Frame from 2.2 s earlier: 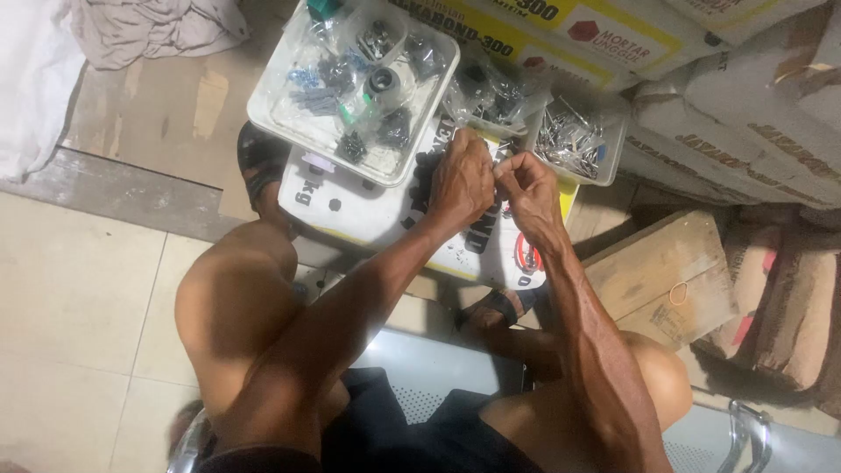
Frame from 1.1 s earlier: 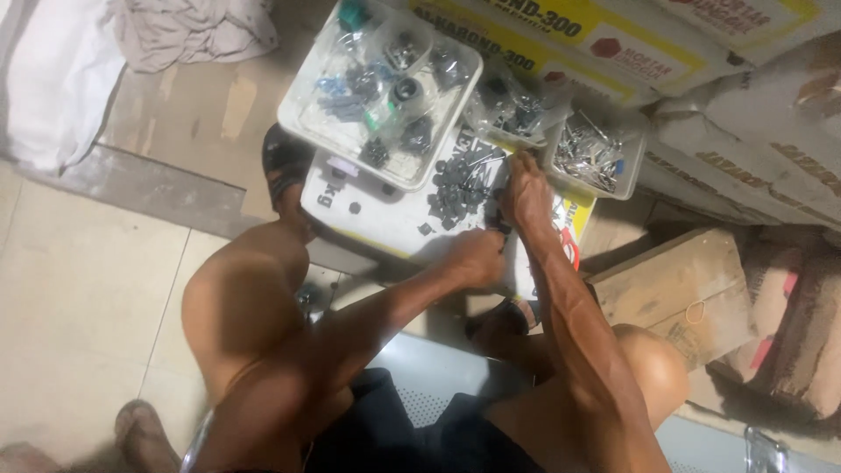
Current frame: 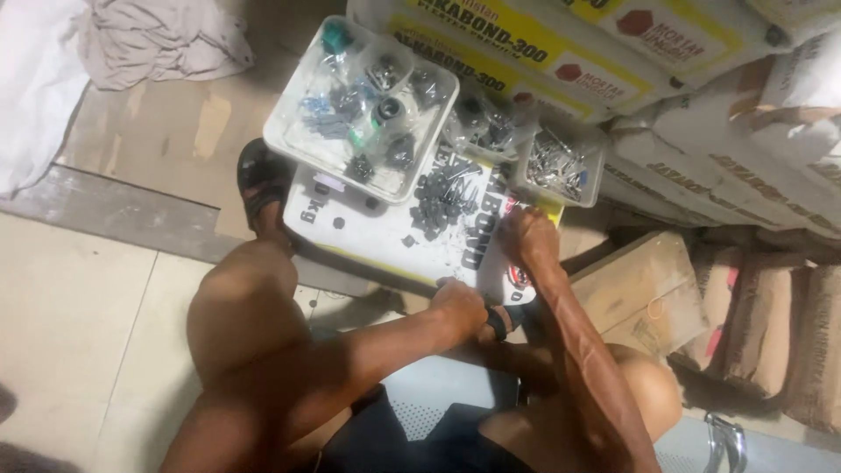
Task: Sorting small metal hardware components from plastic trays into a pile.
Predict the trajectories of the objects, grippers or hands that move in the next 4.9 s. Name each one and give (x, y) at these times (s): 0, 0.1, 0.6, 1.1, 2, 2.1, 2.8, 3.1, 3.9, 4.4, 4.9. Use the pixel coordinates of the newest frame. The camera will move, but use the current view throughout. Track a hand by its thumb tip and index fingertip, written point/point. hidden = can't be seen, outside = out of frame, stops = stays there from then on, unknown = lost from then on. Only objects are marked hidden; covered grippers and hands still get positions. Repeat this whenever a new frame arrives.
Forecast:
small metal nail with washer: hidden hidden (527, 213) (505, 200) (495, 213) (497, 212) (484, 204) (488, 217) (481, 219) (497, 199) (490, 224)
left hand: (480, 324)/(464, 312) (476, 317)/(464, 311) (517, 223)/(520, 209) (488, 212)/(479, 219) (489, 220)/(504, 205) (491, 219)/(498, 212) (473, 223)/(469, 227) (478, 215)/(478, 221) (481, 233)/(474, 229) (490, 201)/(485, 193) (488, 225)/(488, 221)
right hand: (516, 222)/(514, 232) (509, 230)/(510, 233) (556, 215)/(549, 202) (519, 205)/(518, 198) (498, 219)/(499, 204) (504, 217)/(504, 206) (494, 198)/(490, 187) (490, 222)/(486, 216) (506, 217)/(504, 217) (506, 202)/(506, 198) (494, 221)/(495, 224)

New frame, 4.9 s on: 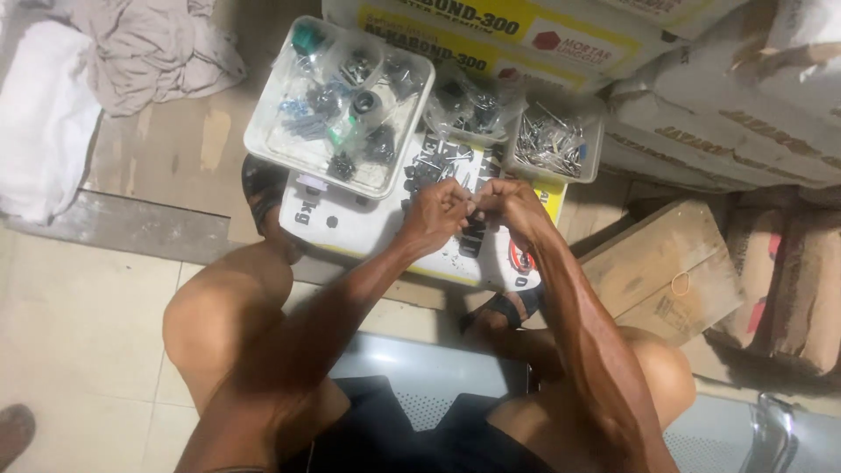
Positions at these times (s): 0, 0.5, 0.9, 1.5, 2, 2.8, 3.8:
small metal nail with washer: (472, 204) (463, 180) (470, 185) hidden hidden hidden hidden
left hand: (470, 205)/(470, 201) (460, 167)/(458, 173) (467, 169)/(466, 175) (457, 165)/(459, 172) (458, 182)/(457, 183) (490, 199)/(501, 177) (471, 188)/(470, 197)
right hand: (475, 200)/(477, 203) (465, 192)/(468, 185) (468, 196)/(475, 197) (470, 200)/(474, 196) (485, 197)/(482, 182) (501, 211)/(502, 205) (496, 170)/(496, 171)

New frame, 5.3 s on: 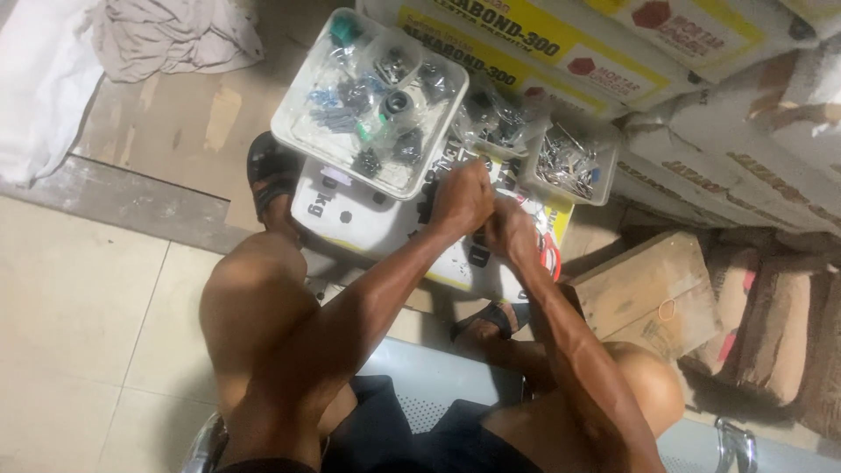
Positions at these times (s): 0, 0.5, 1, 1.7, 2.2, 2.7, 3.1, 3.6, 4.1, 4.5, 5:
left hand: (485, 184)/(484, 190) (485, 191)/(482, 189) (499, 193)/(493, 183) (505, 196)/(501, 193) (494, 211)/(500, 210) (473, 212)/(475, 208) (478, 211)/(478, 200) (511, 235)/(511, 221) (534, 246)/(535, 242) (504, 210)/(499, 215) (526, 205)/(523, 188)
right hand: (485, 223)/(487, 215) (519, 219)/(512, 216) (497, 212)/(502, 204) (500, 204)/(501, 204) (498, 208)/(500, 205) (509, 209)/(512, 209) (509, 224)/(505, 219) (522, 221)/(523, 219) (573, 232)/(562, 223) (536, 215)/(534, 208) (538, 195)/(539, 193)

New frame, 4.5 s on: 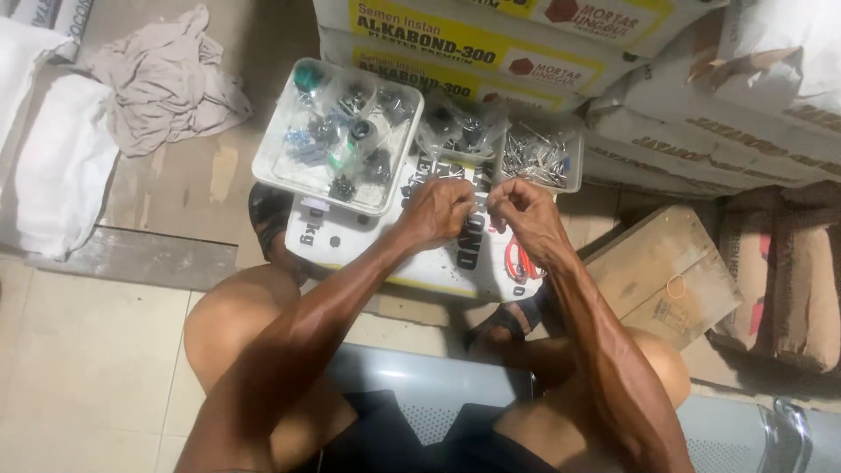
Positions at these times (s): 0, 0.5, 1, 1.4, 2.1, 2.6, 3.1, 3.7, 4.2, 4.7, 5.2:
small metal nail with washer: hidden hidden hidden hidden (495, 198) (484, 200) (466, 192) (466, 201) (487, 213) hidden hidden
left hand: (469, 208)/(464, 213) (480, 198)/(475, 183) (467, 204)/(466, 204) (454, 208)/(451, 207) (429, 234)/(431, 232) (429, 225)/(429, 232) (452, 185)/(452, 183) (460, 192)/(460, 187) (454, 197)/(459, 196) (436, 219)/(438, 223) (442, 214)/(445, 220)
right hand: (491, 206)/(487, 200) (489, 186)/(491, 185) (478, 200)/(476, 201) (534, 203)/(525, 203) (501, 195)/(500, 197) (487, 202)/(486, 203) (479, 202)/(478, 191) (474, 210)/(471, 198) (481, 218)/(484, 214) (469, 248)/(463, 225) (468, 227)/(471, 230)

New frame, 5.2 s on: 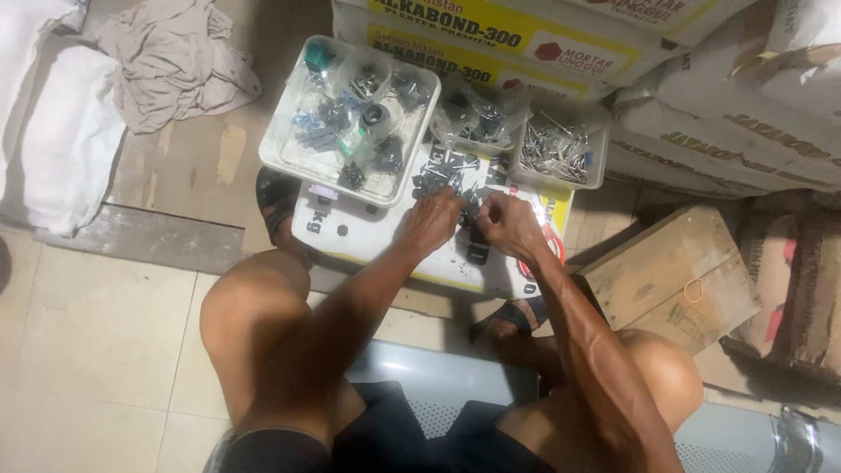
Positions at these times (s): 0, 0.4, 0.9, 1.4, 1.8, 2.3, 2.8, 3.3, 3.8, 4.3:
small metal nail with washer: hidden (486, 201) (497, 212) (491, 206) (494, 193) (494, 184) (488, 189) (510, 190) hidden hidden
left hand: (454, 206)/(456, 212) (468, 203)/(466, 209) (469, 192)/(467, 184) (472, 184)/(472, 178) (485, 180)/(493, 177) (476, 178)/(477, 176) (481, 175)/(485, 175) (463, 211)/(458, 216) (460, 212)/(453, 217) (475, 189)/(479, 192)
right hand: (480, 221)/(483, 223) (491, 207)/(492, 203) (502, 221)/(503, 206) (499, 211)/(498, 199) (493, 201)/(497, 191) (502, 187)/(504, 177) (494, 194)/(492, 163) (506, 226)/(506, 212) (477, 240)/(475, 234) (486, 195)/(486, 189)

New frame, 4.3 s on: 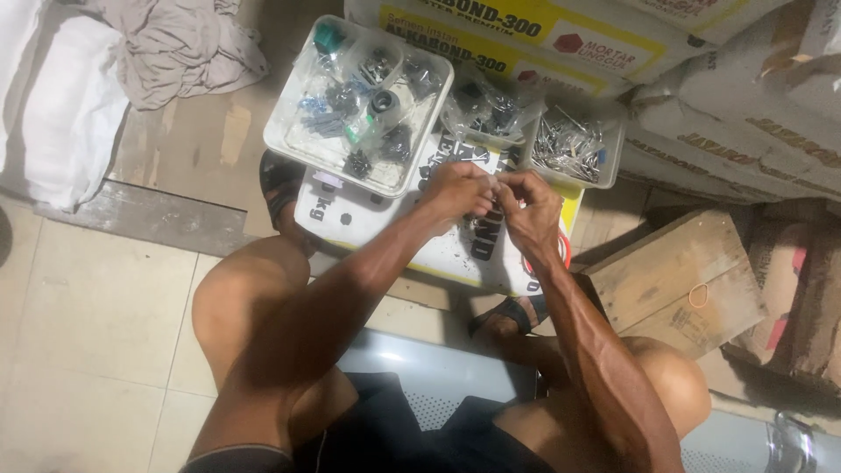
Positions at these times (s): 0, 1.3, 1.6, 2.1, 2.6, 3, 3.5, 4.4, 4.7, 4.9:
small metal nail with washer: (495, 184) (490, 175) (489, 182) (491, 185) (470, 172) (468, 173) (481, 175) (481, 179) (487, 178) (497, 180)
left hand: (485, 182)/(488, 186) (474, 165)/(475, 160) (473, 168)/(475, 162) (479, 183)/(489, 183) (464, 170)/(471, 176) (468, 173)/(473, 179) (466, 162)/(474, 163) (474, 164)/(476, 160) (479, 169)/(486, 171) (486, 184)/(489, 190)
right hand: (496, 189)/(497, 183) (502, 180)/(497, 175) (495, 183)/(492, 180) (496, 188)/(497, 184) (475, 215)/(477, 206) (469, 208)/(474, 204) (489, 178)/(487, 170) (496, 182)/(494, 186) (493, 188)/(490, 195) (495, 189)/(495, 195)

